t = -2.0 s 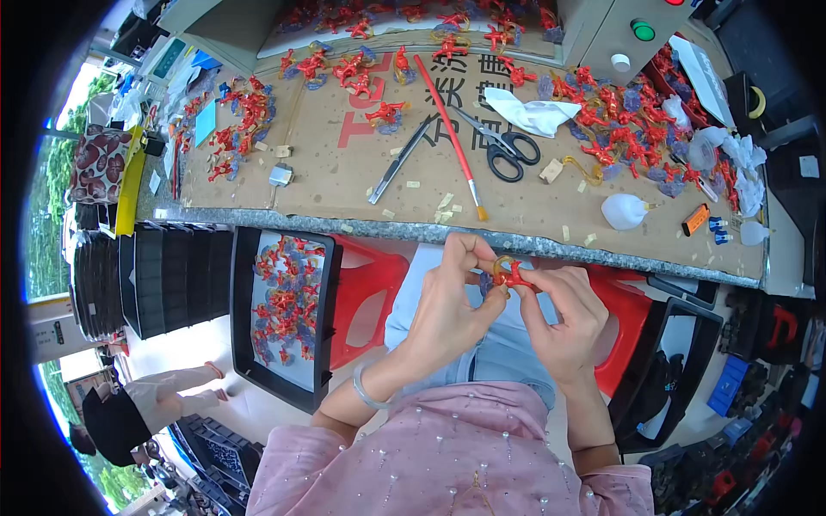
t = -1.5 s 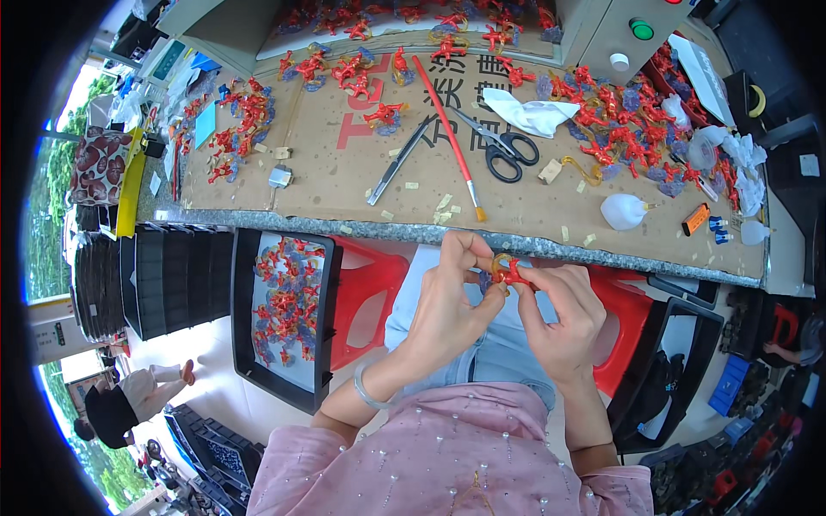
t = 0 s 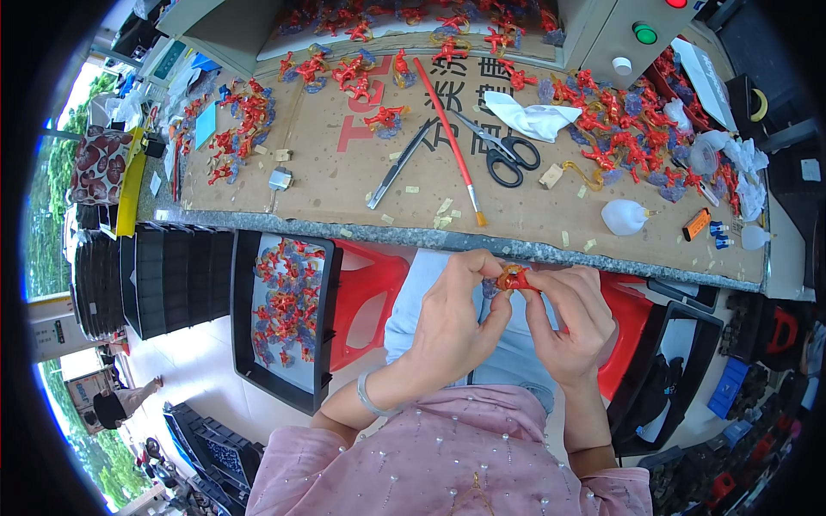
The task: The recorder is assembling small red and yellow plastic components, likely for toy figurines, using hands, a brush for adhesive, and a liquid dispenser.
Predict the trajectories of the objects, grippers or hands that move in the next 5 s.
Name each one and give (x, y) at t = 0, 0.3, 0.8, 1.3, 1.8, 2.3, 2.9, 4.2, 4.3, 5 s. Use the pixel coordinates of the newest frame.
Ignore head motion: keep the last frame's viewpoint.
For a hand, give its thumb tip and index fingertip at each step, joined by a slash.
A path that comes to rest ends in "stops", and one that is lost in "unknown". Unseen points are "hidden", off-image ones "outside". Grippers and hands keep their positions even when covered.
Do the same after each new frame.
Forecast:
red and yellow toy figurine with purple base: (510, 279) (507, 273) (511, 281) (515, 285) (514, 281) (513, 279) (519, 287) (516, 273) (518, 273) (555, 372)
left hand: (502, 293)/(485, 272) (500, 286)/(483, 255) (504, 290)/(489, 257) (507, 299)/(501, 258) (507, 297)/(499, 254) (512, 295)/(502, 257) (517, 298)/(512, 268) (499, 268)/(523, 247) (503, 272)/(525, 247) (542, 364)/(564, 355)
right hand: (531, 290)/(535, 276) (529, 284)/(531, 271) (535, 284)/(534, 270) (539, 278)/(538, 272) (538, 281)/(537, 272) (540, 282)/(537, 273) (547, 291)/(546, 283) (544, 286)/(548, 237) (541, 290)/(536, 231) (564, 285)/(542, 244)

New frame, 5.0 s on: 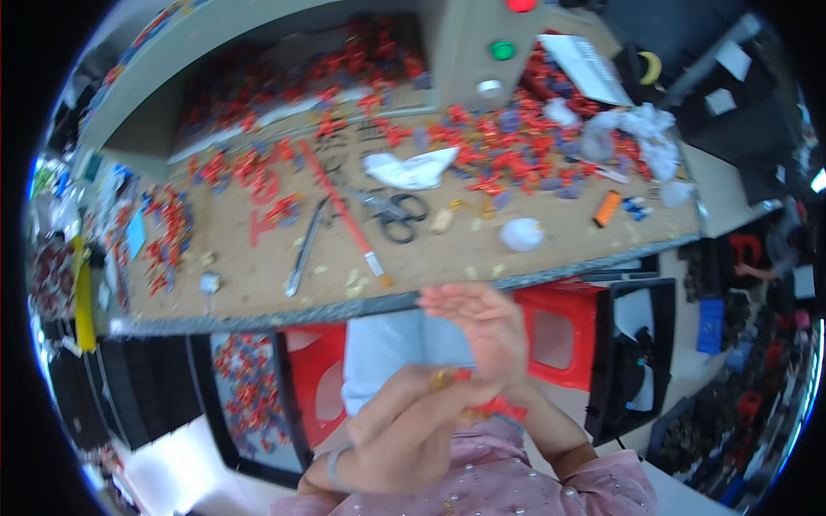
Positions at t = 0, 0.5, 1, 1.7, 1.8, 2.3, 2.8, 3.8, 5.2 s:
red and yellow toy figurine with purple base: (472, 402) (556, 441) (563, 460) (554, 457) (556, 452) (452, 380) (453, 385) (480, 350) (504, 373)
left hand: (459, 399)/(473, 387) (514, 433)/(577, 426) (533, 453)/(583, 450) (517, 452)/(575, 449) (516, 445)/(572, 439) (447, 375)/(433, 352) (451, 383)/(435, 359) (475, 365)/(491, 343) (499, 386)/(514, 369)
right hand: (473, 319)/(444, 288) (427, 338)/(408, 323) (427, 346)/(409, 333) (419, 351)/(401, 338) (424, 341)/(408, 346) (713, 433)/(639, 462) (720, 450)/(646, 465) (503, 361)/(510, 341) (522, 382)/(527, 373)

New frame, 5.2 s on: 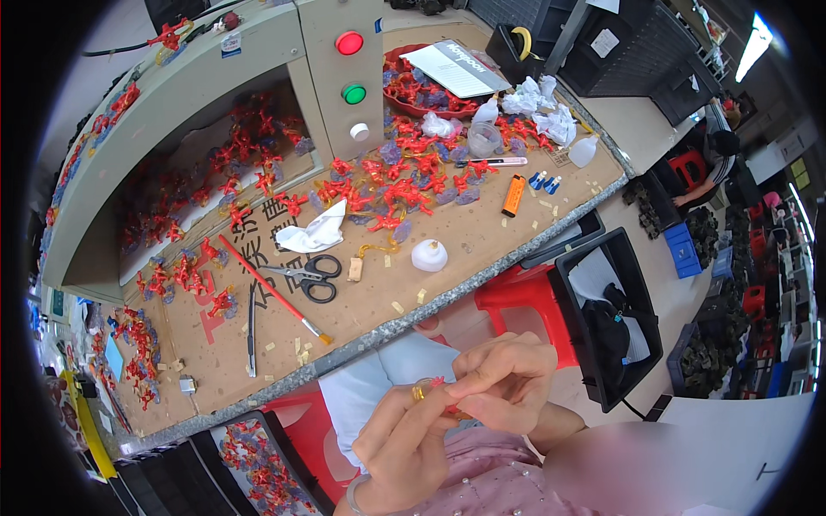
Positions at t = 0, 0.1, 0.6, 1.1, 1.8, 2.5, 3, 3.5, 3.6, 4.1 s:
red and yellow toy figurine with purple base: (436, 392) (437, 392) (435, 381) (392, 367) (383, 371) stops
left hand: (443, 403)/(446, 385) (446, 404)/(446, 385) (437, 397)/(443, 372) (389, 371)/(385, 348) (378, 378)/(374, 352) (383, 382)/(377, 355) stops
right hand: (455, 395)/(453, 387) (457, 397)/(455, 389) (453, 390)/(450, 381) (399, 348)/(388, 343) (392, 354)/(381, 349) stops

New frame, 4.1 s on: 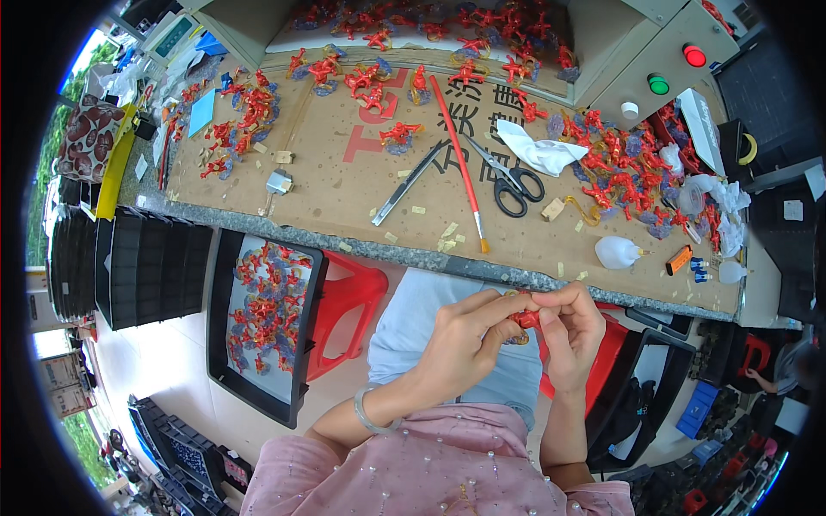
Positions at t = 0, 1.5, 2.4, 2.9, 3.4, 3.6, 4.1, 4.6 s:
red and yellow toy figurine with purple base: (524, 321) (528, 323) (491, 289) (491, 295) (503, 295) (501, 297) (502, 290) (498, 283)
left hand: (511, 324)/(529, 302) (516, 325)/(534, 295) (479, 292)/(495, 268) (481, 298)/(497, 271) (489, 299)/(508, 275) (488, 299)/(506, 276) (492, 296)/(504, 270) (486, 292)/(499, 264)
right hand: (544, 311)/(539, 302) (549, 309)/(547, 303) (683, 370)/(646, 466) (546, 294)/(546, 289) (520, 294)/(524, 294) (522, 292)/(523, 295) (541, 284)/(519, 287) (586, 287)/(609, 271)

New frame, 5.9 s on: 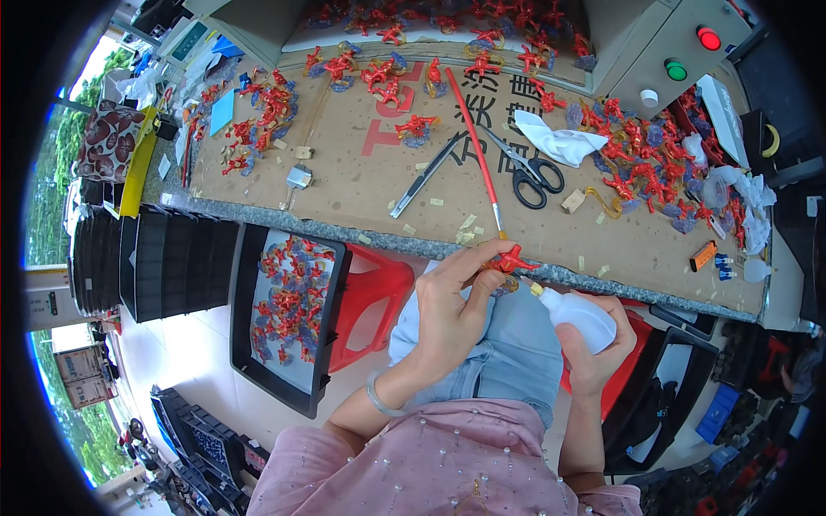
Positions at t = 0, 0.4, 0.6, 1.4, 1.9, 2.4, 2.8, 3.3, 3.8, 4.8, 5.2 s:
red and yellow toy figurine with purple base: (508, 264) (508, 267) (508, 267) (512, 272) (516, 271) (509, 268) (512, 269) (521, 261) (518, 264) (525, 280) (536, 288)
white squeeze bottle with yellow nozzle: (580, 319) (575, 318) (574, 318) (568, 329) (568, 329) (631, 321) (631, 239) stops
left hand: (494, 272)/(502, 243) (494, 273)/(505, 245) (497, 275)/(506, 245) (498, 280)/(512, 251) (500, 281)/(516, 251) (499, 270)/(510, 245) (499, 267)/(514, 243) (516, 268)/(520, 238) (501, 267)/(505, 240) (505, 288)/(517, 265) (510, 292)/(520, 273)
right hand: (557, 329)/(577, 305) (551, 327)/(571, 305) (549, 326)/(571, 303) (536, 331)/(571, 303) (538, 333)/(570, 304) (620, 333)/(624, 283) (615, 244)/(635, 223) (544, 310)/(578, 280) (525, 284)/(533, 262) (533, 294)/(537, 262) (538, 303)/(557, 267)

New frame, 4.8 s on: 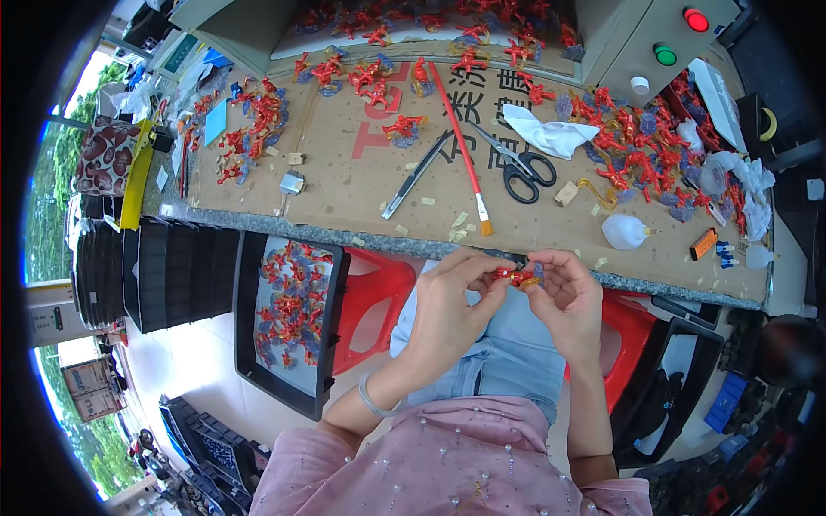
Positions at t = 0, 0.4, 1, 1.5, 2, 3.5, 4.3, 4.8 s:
red and yellow toy figurine with purple base: (519, 276) (529, 284) (532, 285) (532, 269) stops
left hand: (498, 285)/(510, 261) (503, 288)/(512, 269) (508, 290)/(519, 272) (518, 272)/(520, 265) (523, 276)/(523, 266) unknown
right hand: (528, 290)/(531, 257) (533, 298)/(550, 262) (538, 298)/(558, 258) (543, 279)/(552, 243) stops

